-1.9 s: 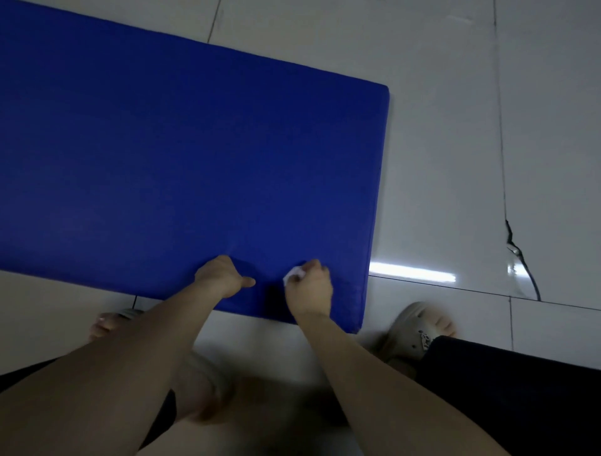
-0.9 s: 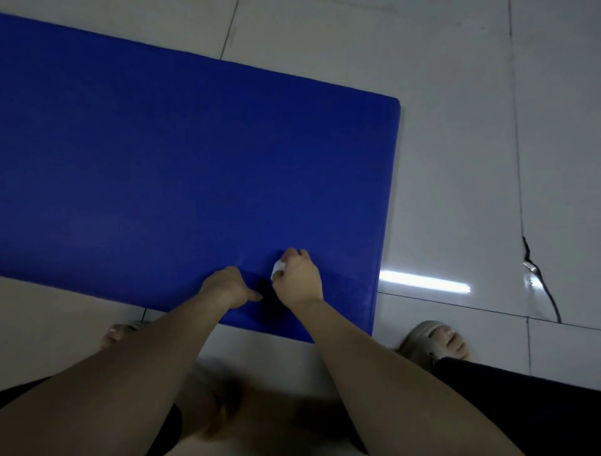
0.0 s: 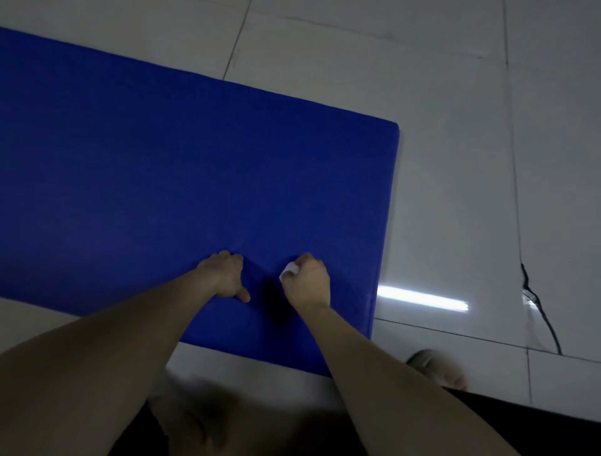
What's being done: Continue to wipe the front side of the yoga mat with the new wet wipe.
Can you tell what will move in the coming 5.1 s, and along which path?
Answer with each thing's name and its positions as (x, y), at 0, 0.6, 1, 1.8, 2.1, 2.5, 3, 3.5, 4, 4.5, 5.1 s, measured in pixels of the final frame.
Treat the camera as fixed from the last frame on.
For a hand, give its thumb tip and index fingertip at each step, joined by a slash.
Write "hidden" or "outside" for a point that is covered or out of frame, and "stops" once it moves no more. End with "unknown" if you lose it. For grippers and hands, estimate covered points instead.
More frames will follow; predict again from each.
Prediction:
white wet wipe: (290, 271) (346, 270) (316, 256) (302, 238) (377, 253) (301, 219) (379, 233) (300, 207) (372, 214) (317, 193) (346, 187)
left hand: (252, 298)/(237, 266) (251, 299)/(238, 265) (252, 297)/(237, 263) (252, 298)/(237, 263) (251, 301)/(238, 272) (268, 261)/(252, 234) (269, 261)/(254, 226) stops
right hand: (295, 268)/(296, 274) (349, 266)/(351, 271) (322, 254)/(318, 259) (308, 237)/(303, 243) (379, 251)/(379, 256) (305, 219)/(301, 224) (384, 239)/(385, 240) (307, 208)/(310, 205) (379, 214)/(376, 213) (320, 192)/(323, 195) (344, 185)/(343, 187)

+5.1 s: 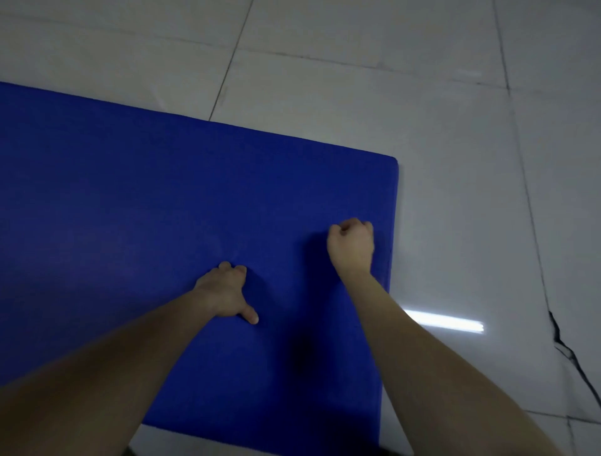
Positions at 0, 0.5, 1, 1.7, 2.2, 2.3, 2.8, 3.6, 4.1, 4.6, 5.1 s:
white wet wipe: (344, 231) (357, 229) (321, 211) (379, 215) (328, 196) (359, 200) (323, 186) (343, 173) (390, 178) (310, 163) (381, 158)
left hand: (260, 320)/(243, 281) (261, 320)/(244, 282) (260, 321)/(243, 285) (280, 254)/(262, 227) (280, 254)/(263, 220) stops
right hand: (341, 230)/(341, 231) (356, 229)/(361, 230) (326, 211)/(326, 218) (384, 215)/(387, 218) (332, 195)/(333, 198) (363, 198)/(365, 200) (329, 186)/(328, 188) (349, 177)/(350, 177) (390, 179)/(396, 182) (316, 161)/(318, 160) (387, 160)/(390, 162)

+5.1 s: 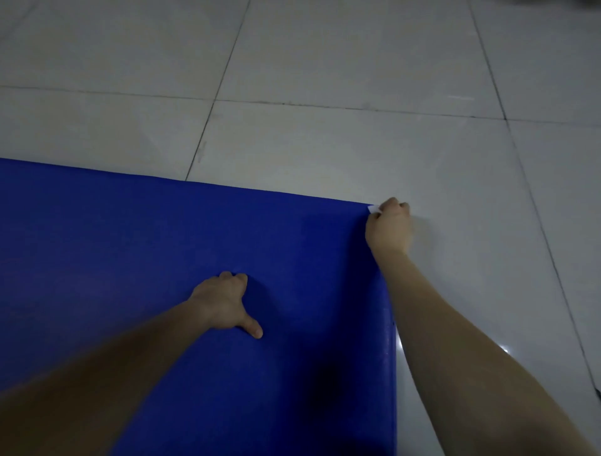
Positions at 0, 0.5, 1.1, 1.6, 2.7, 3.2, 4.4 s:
white wet wipe: (375, 210) (326, 204) (312, 208) (321, 208) (323, 209) (235, 208) (248, 234)
left hand: (264, 334)/(244, 296) (265, 334)/(244, 294) (265, 334)/(243, 294) (322, 211)/(309, 205) (316, 208)/(318, 219) (228, 209)/(224, 202) (243, 230)/(238, 238)
right hand: (381, 212)/(385, 214) (329, 201)/(335, 206) (331, 208)/(331, 204) (331, 268)/(358, 245) stops

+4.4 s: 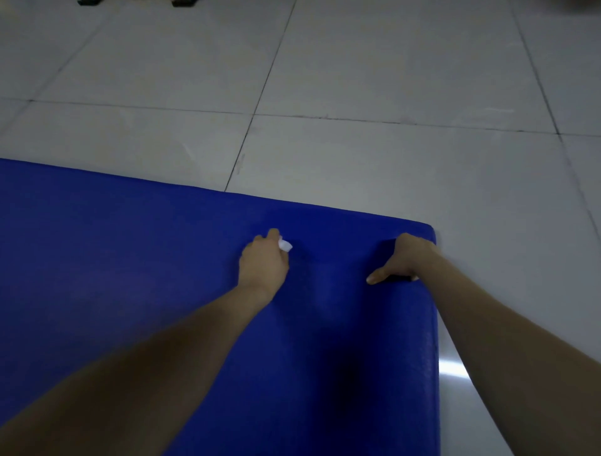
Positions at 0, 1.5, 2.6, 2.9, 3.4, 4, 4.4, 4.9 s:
white wet wipe: (285, 245) (315, 291) (287, 305) (230, 289) (352, 339) (217, 313) (328, 340) (228, 330)
left hand: (280, 242)/(275, 249) (310, 292)/(306, 287) (279, 306)/(280, 299) (223, 296)/(223, 293) (339, 337)/(348, 337) (203, 312)/(206, 320) (313, 344)/(319, 337) (221, 329)/(217, 331)
right hand: (366, 281)/(399, 260) (364, 280)/(400, 262) (364, 280)/(400, 266) (366, 281)/(400, 265) (358, 284)/(399, 270) (352, 377)/(388, 335) (348, 408)/(385, 341) (346, 410)/(382, 345)

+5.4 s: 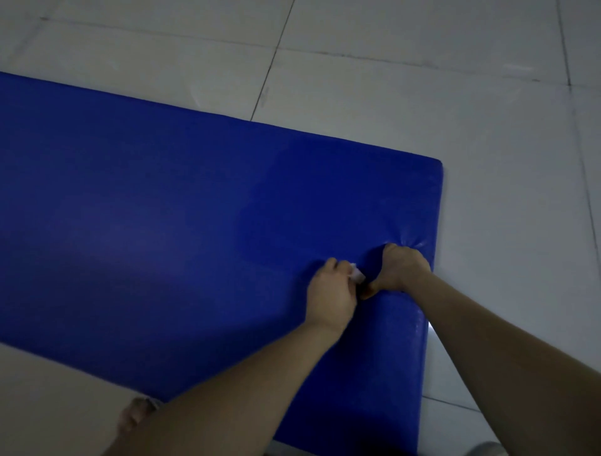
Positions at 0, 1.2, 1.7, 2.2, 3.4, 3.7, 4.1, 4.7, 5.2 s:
white wet wipe: (356, 274) (341, 305) (266, 274) (333, 322) (223, 309) (288, 322) (316, 351) (317, 356) (279, 341)
left hand: (347, 272)/(349, 270) (335, 301)/(332, 302) (258, 276)/(254, 271) (319, 323)/(317, 313) (210, 311)/(216, 307) (281, 323)/(277, 318) (304, 347)/(311, 334) (306, 357)/(314, 349) (271, 346)/(272, 333)
right hand: (358, 297)/(387, 259) (357, 297)/(387, 267) (357, 298)/(388, 269) (358, 364)/(390, 328) (356, 369)/(383, 327) stops

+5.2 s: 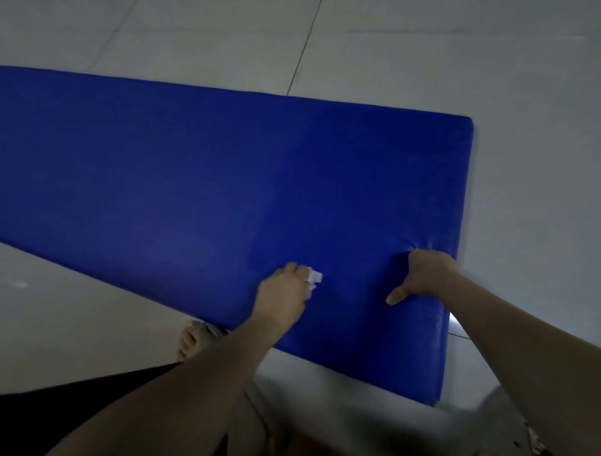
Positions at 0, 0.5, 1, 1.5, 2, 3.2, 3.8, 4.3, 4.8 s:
white wet wipe: (313, 280) (309, 287) (332, 312) (271, 283) (327, 319) (254, 301) (366, 365) (237, 313) (253, 313)
left hand: (305, 283)/(307, 274) (304, 282)/(301, 290) (319, 313)/(324, 301) (269, 280)/(265, 281) (320, 335)/(316, 326) (253, 299)/(247, 292) (364, 354)/(357, 354) (236, 310)/(231, 312) (252, 311)/(233, 312)
right hand: (385, 304)/(412, 271) (383, 303)/(413, 271) (363, 345)/(397, 287) (362, 345)/(393, 296) (363, 344)/(392, 296) (378, 339)/(391, 305) (377, 339)/(392, 308) (378, 339)/(393, 306) (376, 331)/(397, 292)

